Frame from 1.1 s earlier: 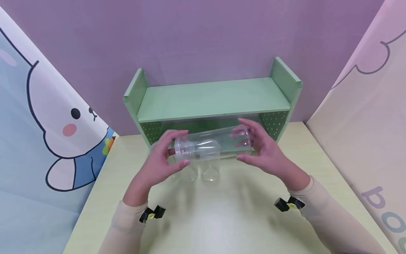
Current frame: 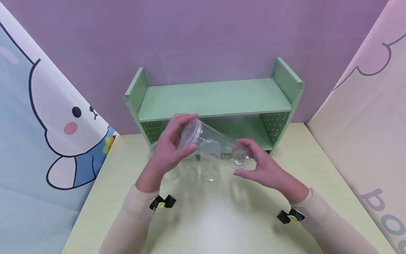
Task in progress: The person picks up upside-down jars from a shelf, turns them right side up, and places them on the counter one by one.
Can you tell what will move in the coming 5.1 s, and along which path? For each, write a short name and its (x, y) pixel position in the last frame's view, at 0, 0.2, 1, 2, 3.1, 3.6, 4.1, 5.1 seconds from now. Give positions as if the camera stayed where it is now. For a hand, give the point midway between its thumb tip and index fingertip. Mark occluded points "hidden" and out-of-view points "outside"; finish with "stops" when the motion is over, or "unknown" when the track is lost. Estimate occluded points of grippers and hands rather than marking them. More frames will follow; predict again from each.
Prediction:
clear plastic jar with lid: (215, 143) (218, 143) (230, 150) (232, 153) (232, 156) (233, 155) stops
left hand: (196, 131) (204, 130) (232, 133) (241, 138) (241, 142) (228, 139) (178, 129) (140, 121)
right hand: (234, 158) (235, 160) (232, 168) (236, 161) (233, 156) (234, 157) (237, 157) (238, 157)

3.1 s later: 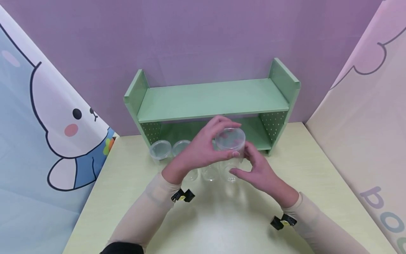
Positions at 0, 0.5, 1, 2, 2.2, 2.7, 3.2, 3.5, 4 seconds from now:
clear plastic jar with lid: (230, 155) (232, 155) (234, 155) (235, 154) (236, 155) (238, 148) (237, 150) (235, 154) (234, 157)
left hand: (239, 141) (226, 138) (177, 129) (139, 121) stops
right hand: (232, 156) (233, 157) (235, 157) (237, 157) (237, 156) (238, 147) (236, 149) (235, 155) (233, 158)

